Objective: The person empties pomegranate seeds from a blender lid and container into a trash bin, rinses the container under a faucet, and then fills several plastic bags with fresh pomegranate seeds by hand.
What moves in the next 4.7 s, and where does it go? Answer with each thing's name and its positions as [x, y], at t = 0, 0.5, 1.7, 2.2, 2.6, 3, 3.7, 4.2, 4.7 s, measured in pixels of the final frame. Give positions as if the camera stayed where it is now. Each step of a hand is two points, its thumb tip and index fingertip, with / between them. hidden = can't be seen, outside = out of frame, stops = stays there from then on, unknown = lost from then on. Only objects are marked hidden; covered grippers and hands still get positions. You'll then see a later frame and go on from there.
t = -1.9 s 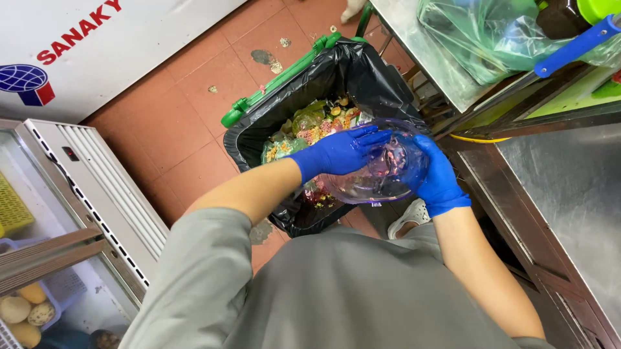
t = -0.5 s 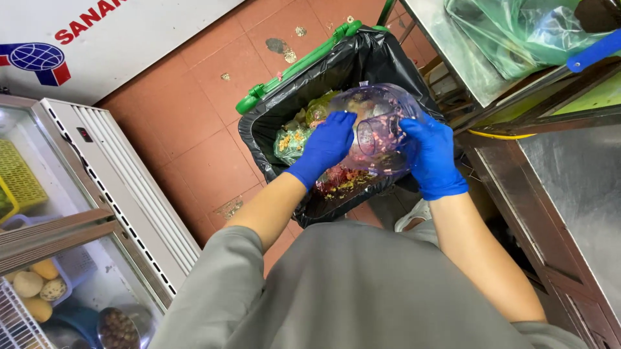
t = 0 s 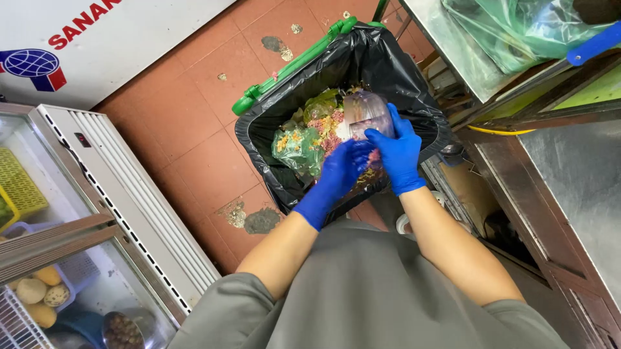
clear purple juicer lid: [367, 121] [453, 141] outside outside outside outside outside outside outside
left hand: [353, 143]/[366, 141] [332, 163]/[325, 140] outside outside outside outside outside outside outside
right hand: [371, 133]/[393, 103] [493, 158]/[493, 130] outside outside outside outside outside outside outside

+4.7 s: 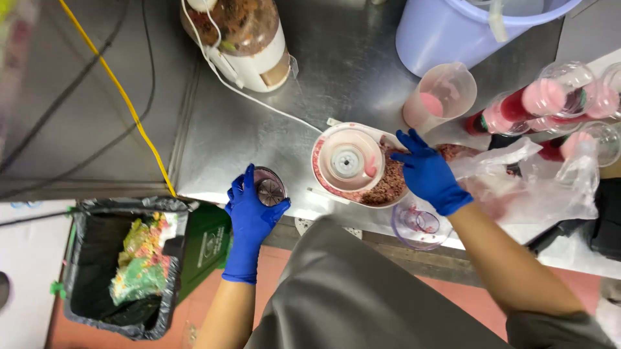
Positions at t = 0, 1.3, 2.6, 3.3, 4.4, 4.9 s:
metal mesh juicer filter basket: [266, 188] [279, 216] [292, 223] [276, 193] [271, 187] [271, 181]
left hand: [289, 205]/[250, 166] [302, 233]/[265, 198] [313, 236]/[273, 209] [289, 212]/[270, 171] [282, 207]/[267, 164] [288, 208]/[272, 157]
right hand: [406, 166]/[392, 155] [341, 207]/[328, 194] [362, 185]/[382, 150] [374, 187]/[380, 172] [385, 197]/[392, 196] [413, 183]/[418, 174]

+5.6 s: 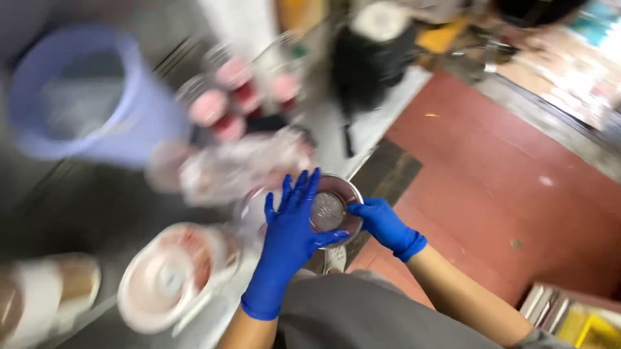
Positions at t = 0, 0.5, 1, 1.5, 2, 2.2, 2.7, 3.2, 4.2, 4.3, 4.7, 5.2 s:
metal mesh juicer filter basket: [328, 210] [532, 145] outside outside outside outside outside outside outside outside outside outside
left hand: [338, 227]/[312, 173] [522, 129]/[529, 127] outside outside outside outside outside outside outside outside outside outside
right hand: [355, 207]/[344, 205] [582, 162]/[557, 157] outside outside outside outside outside outside outside outside outside outside

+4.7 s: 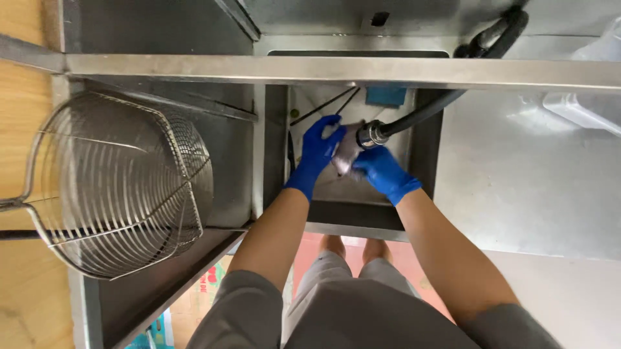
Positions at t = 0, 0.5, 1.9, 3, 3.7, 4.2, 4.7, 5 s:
dark steel wool scrubber: [356, 172] [374, 160] [363, 168] [360, 170] [359, 171] [359, 172] [370, 161] [373, 159]
left hand: [342, 127]/[337, 116] [343, 125]/[335, 120] [352, 118]/[343, 119] [348, 124]/[343, 116] [345, 116]/[341, 126] [351, 119]/[349, 111] [355, 134]/[346, 117] [350, 131]/[339, 125]
right hand: [356, 168]/[355, 169] [380, 144]/[370, 146] [354, 156]/[353, 154] [362, 175]/[363, 172] [369, 162]/[368, 156] [360, 175]/[357, 165] [371, 149]/[365, 145] [370, 161]/[365, 151]

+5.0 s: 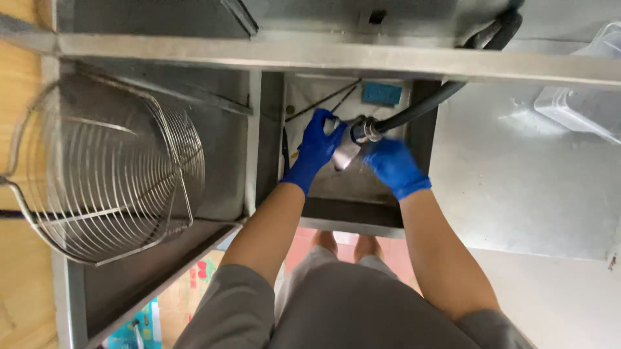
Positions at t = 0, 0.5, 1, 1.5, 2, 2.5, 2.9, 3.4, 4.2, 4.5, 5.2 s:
metal mesh juicer filter basket: [346, 145] [347, 137] [347, 141] [350, 138] [353, 140] [344, 141] [350, 143] [347, 139] [349, 143] [346, 132] [339, 143]
dark steel wool scrubber: [368, 152] [353, 160] hidden hidden hidden [353, 161] hidden hidden hidden hidden [370, 185]
left hand: [346, 124]/[335, 117] [342, 114]/[328, 109] [344, 118]/[328, 117] [345, 116]/[334, 114] [353, 136]/[345, 115] [337, 119]/[329, 106] [345, 118]/[340, 109] [340, 115]/[331, 115] [349, 116]/[343, 105] [335, 115]/[333, 106] [317, 131]/[331, 126]
right hand: [365, 155]/[360, 145] [357, 161]/[355, 162] [362, 156]/[361, 157] [357, 156]/[358, 153] [368, 157]/[357, 146] [351, 172]/[350, 164] [355, 166]/[354, 157] [365, 156]/[360, 156] [355, 165]/[352, 151] [359, 146]/[353, 138] [459, 92]/[455, 82]

